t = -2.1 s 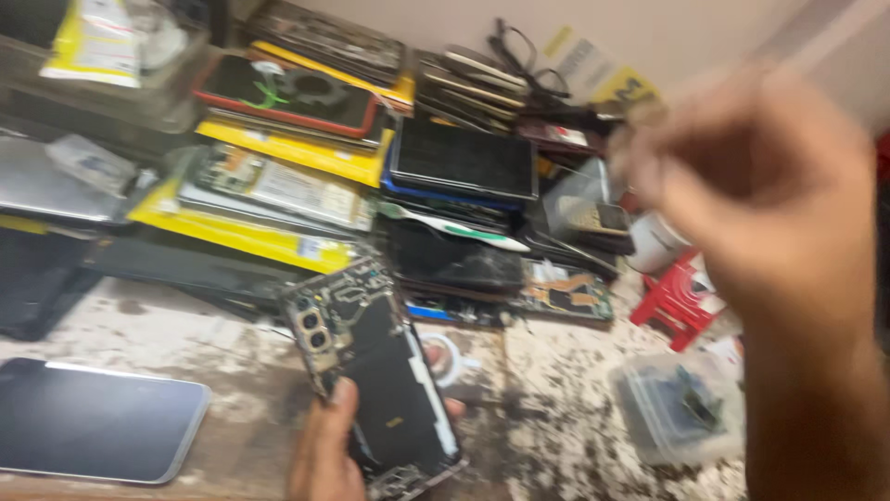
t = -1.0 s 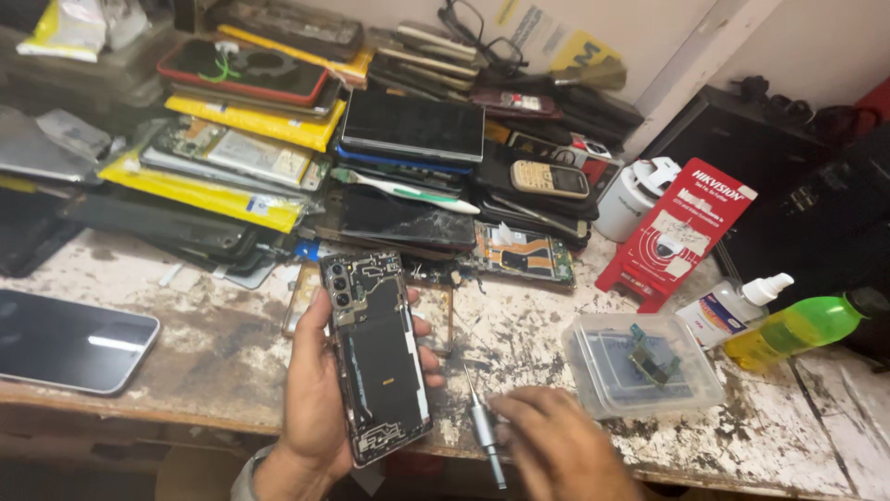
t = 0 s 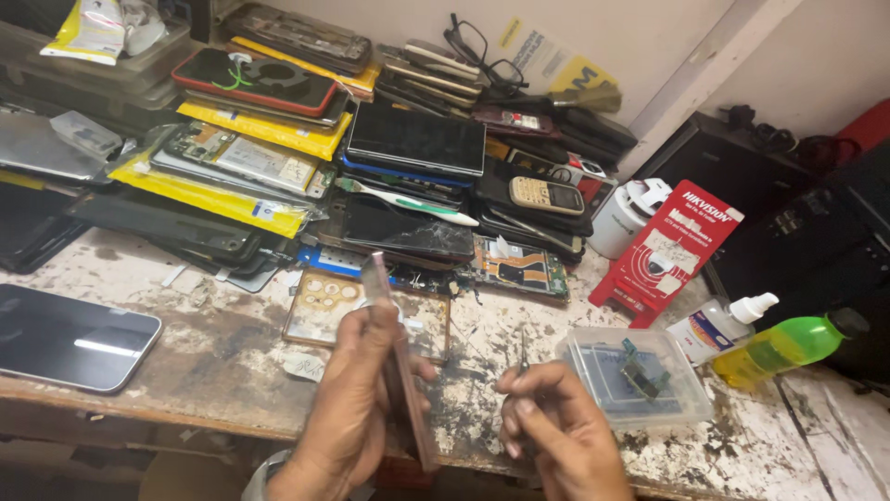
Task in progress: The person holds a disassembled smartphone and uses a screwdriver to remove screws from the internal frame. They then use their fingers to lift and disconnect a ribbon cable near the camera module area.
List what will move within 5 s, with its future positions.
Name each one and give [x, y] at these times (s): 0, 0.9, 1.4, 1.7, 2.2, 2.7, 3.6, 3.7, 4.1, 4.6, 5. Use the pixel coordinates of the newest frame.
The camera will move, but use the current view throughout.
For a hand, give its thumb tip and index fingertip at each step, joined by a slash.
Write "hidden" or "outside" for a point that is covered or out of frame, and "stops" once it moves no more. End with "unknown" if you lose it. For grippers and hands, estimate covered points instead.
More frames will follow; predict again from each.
smartphone with back cover removed: [403, 362] [437, 357] [429, 360] [421, 361] [423, 365] [421, 368] [412, 364] stops
silver precision screwdriver: [524, 387] [507, 377] hidden hidden hidden hidden hidden hidden hidden hidden hidden
left hand: [377, 308]/[401, 314] [397, 318]/[424, 297] [374, 310]/[458, 317] [369, 313]/[444, 311] [372, 315]/[451, 317] [372, 322]/[445, 322] [357, 314]/[433, 306] [354, 314]/[430, 308] stops
right hand: [525, 399]/[515, 387] [483, 369]/[479, 327] [490, 410]/[451, 386] [499, 390]/[462, 349] [466, 411]/[428, 372] [459, 389]/[428, 342] [510, 426]/[484, 389] [516, 428]/[488, 390] [510, 433]/[492, 396] [509, 410]/[492, 377] [510, 397]/[500, 368]

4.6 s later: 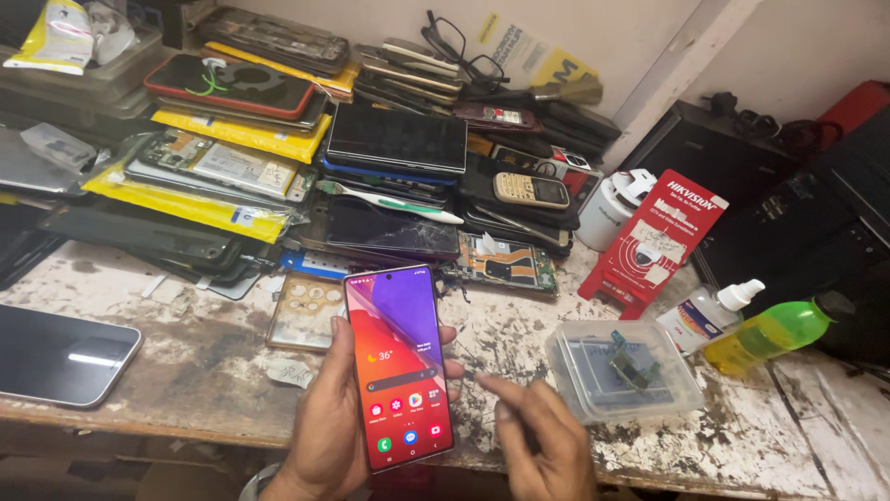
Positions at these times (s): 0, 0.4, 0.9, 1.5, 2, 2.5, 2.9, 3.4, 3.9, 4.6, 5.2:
silver precision screwdriver: hidden hidden hidden hidden hidden hidden hidden hidden [520, 382] [514, 407] [509, 429]
left hand: [332, 321]/[420, 308] [338, 320]/[422, 309] [347, 320]/[428, 317] [361, 330]/[435, 336] [357, 330]/[440, 337] [355, 328]/[437, 329] [360, 326]/[445, 338] [360, 328]/[443, 338] [360, 325]/[446, 335] [357, 326]/[447, 338] [348, 319]/[434, 318]
right hand: [503, 407]/[484, 374] [503, 393]/[492, 365] [501, 383]/[480, 347] [477, 345]/[445, 290] [501, 391]/[466, 349] [496, 376]/[462, 332] [484, 350]/[450, 299] [484, 347]/[453, 293] [497, 391]/[459, 366] [500, 371]/[463, 323] [485, 437]/[445, 406]

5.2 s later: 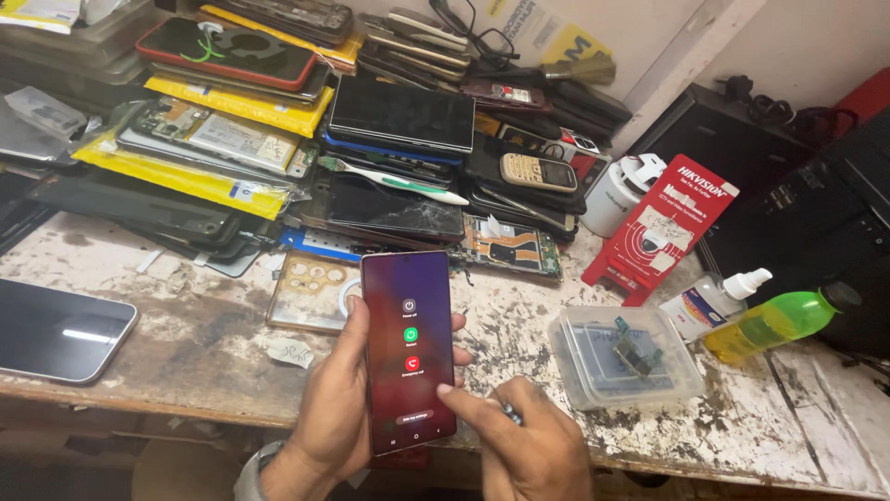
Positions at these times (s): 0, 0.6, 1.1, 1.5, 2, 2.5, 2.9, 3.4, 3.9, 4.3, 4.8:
smartphone with back cover removed: [409, 352] [412, 355] [407, 353] [406, 353] [359, 332] [318, 347] [366, 361] [353, 332] [367, 321] [368, 323] [370, 329]
silver precision screwdriver: [509, 412] [476, 343] [494, 385] [499, 372] [504, 359] [512, 354] [519, 349] [510, 308] [460, 304] stops
left hand: [349, 299]/[436, 301] [357, 305]/[421, 304] [350, 300]/[445, 314] [348, 301]/[434, 304] [277, 278]/[346, 268] [254, 257]/[364, 242] [308, 270]/[414, 283] [319, 223]/[412, 269] [343, 223]/[417, 261] [347, 226]/[419, 271] [351, 230]/[421, 272]
right hand: [484, 420]/[446, 388] [454, 360]/[418, 307] [472, 400]/[435, 361] [501, 373]/[470, 335] [493, 361]/[487, 333] [453, 367]/[443, 344] [509, 356]/[501, 330] [511, 316]/[513, 293] [465, 319]/[476, 297] stops

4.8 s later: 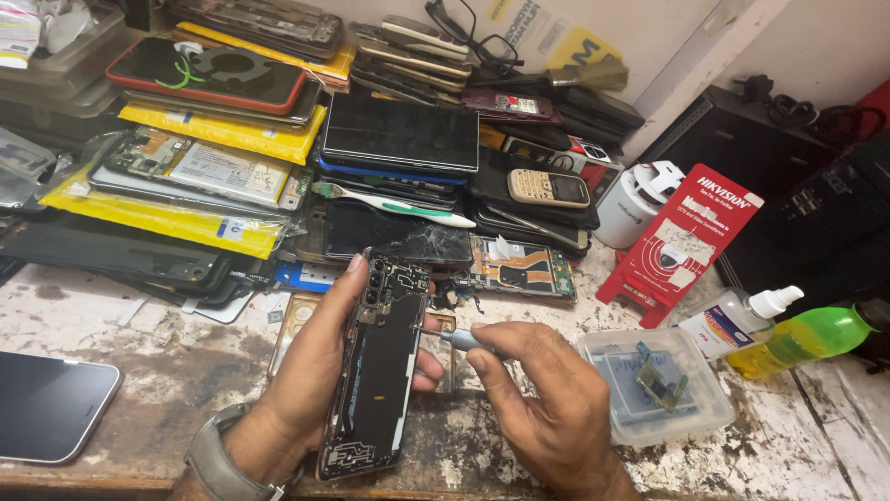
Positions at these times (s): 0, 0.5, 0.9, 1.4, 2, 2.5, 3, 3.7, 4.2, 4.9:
smartphone with back cover removed: [375, 366] [378, 374] [375, 369] [372, 364] [372, 358] [385, 358] [380, 369] [385, 414] stops
silver precision screwdriver: [467, 341] [452, 341] [475, 334] [466, 335] [491, 351] [475, 373] [507, 359] [453, 388] [433, 385] [435, 383]
left hand: [351, 261]/[427, 300] [360, 266]/[434, 318] [349, 262]/[429, 315] [346, 262]/[419, 292] [351, 255]/[415, 287] [379, 255]/[432, 298] [333, 263]/[429, 280] [332, 312]/[425, 315] [339, 316]/[421, 325] [344, 314]/[423, 335]
right hand: [475, 359]/[483, 333] [463, 358]/[464, 332] [470, 339]/[469, 293] [464, 328]/[468, 275] [485, 365]/[485, 341] [474, 387]/[472, 367] [498, 373]/[508, 348] [463, 400]/[465, 380] [436, 405]/[437, 369] [436, 400]/[440, 364]

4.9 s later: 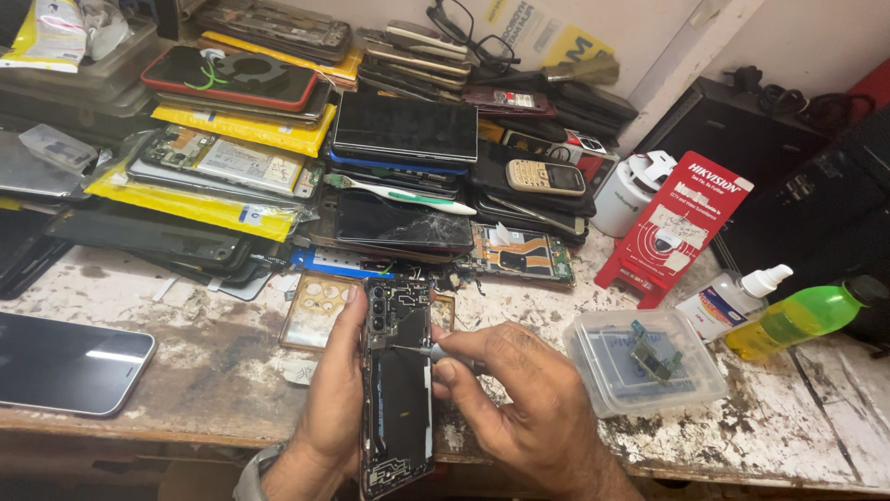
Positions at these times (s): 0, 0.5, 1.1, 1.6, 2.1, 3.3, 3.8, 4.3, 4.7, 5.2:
smartphone with back cover removed: [398, 388] [397, 388] [384, 384] [390, 387] [391, 388] [408, 405] stops
silver precision screwdriver: [438, 354] [436, 349] [430, 338] [439, 343] [449, 345] [437, 362] [436, 360] [457, 350] stops
left hand: [354, 297]/[428, 316] [351, 295]/[433, 322] [339, 295]/[409, 309] [346, 294]/[427, 325] [351, 291]/[431, 326] [373, 307]/[450, 337] [373, 309]/[449, 334] [373, 306]/[448, 352] [371, 308]/[449, 347] [373, 305]/[443, 343]
right hand: [439, 369]/[443, 336] [441, 359]/[443, 335] [424, 362]/[432, 318] [448, 345]/[445, 295] [449, 354]/[445, 326] [451, 381]/[451, 353] [449, 379]/[450, 351] [444, 362]/[448, 319] [449, 367]/[454, 301] [449, 360]/[446, 327]

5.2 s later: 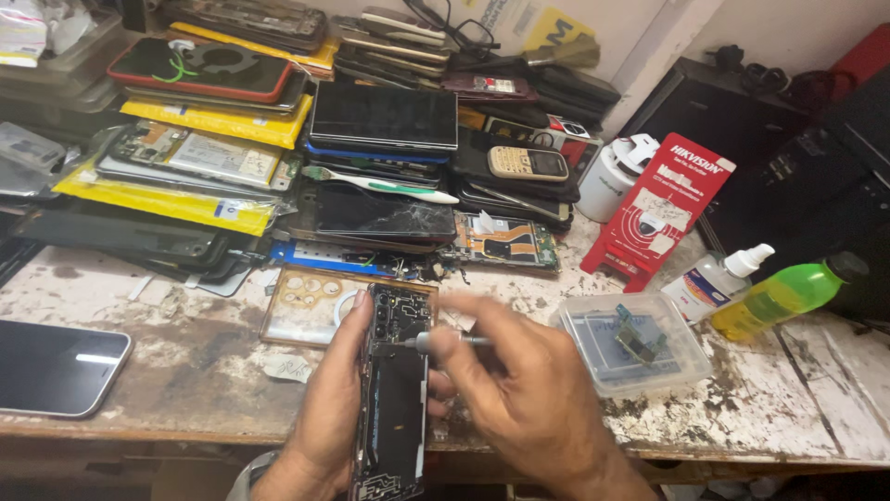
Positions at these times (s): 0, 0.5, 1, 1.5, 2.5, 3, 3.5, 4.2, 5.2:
silver precision screwdriver: [437, 341] [474, 325] [479, 326] [440, 352] [434, 343] [443, 337] [447, 343] [483, 332] [455, 339]
left hand: [359, 298]/[431, 333] [335, 295]/[431, 331] [348, 297]/[437, 318] [350, 304]/[435, 328] [353, 304]/[435, 341] [353, 304]/[437, 335] [349, 306]/[431, 336] [346, 303]/[437, 325] [346, 311]/[436, 338]
right hand: [434, 349]/[431, 316] [471, 336]/[468, 316] [476, 338]/[478, 321] [441, 365]/[444, 339] [446, 368]/[435, 321] [453, 344]/[443, 299] [451, 360]/[444, 331] [484, 347]/[483, 329] [461, 352]/[460, 327]

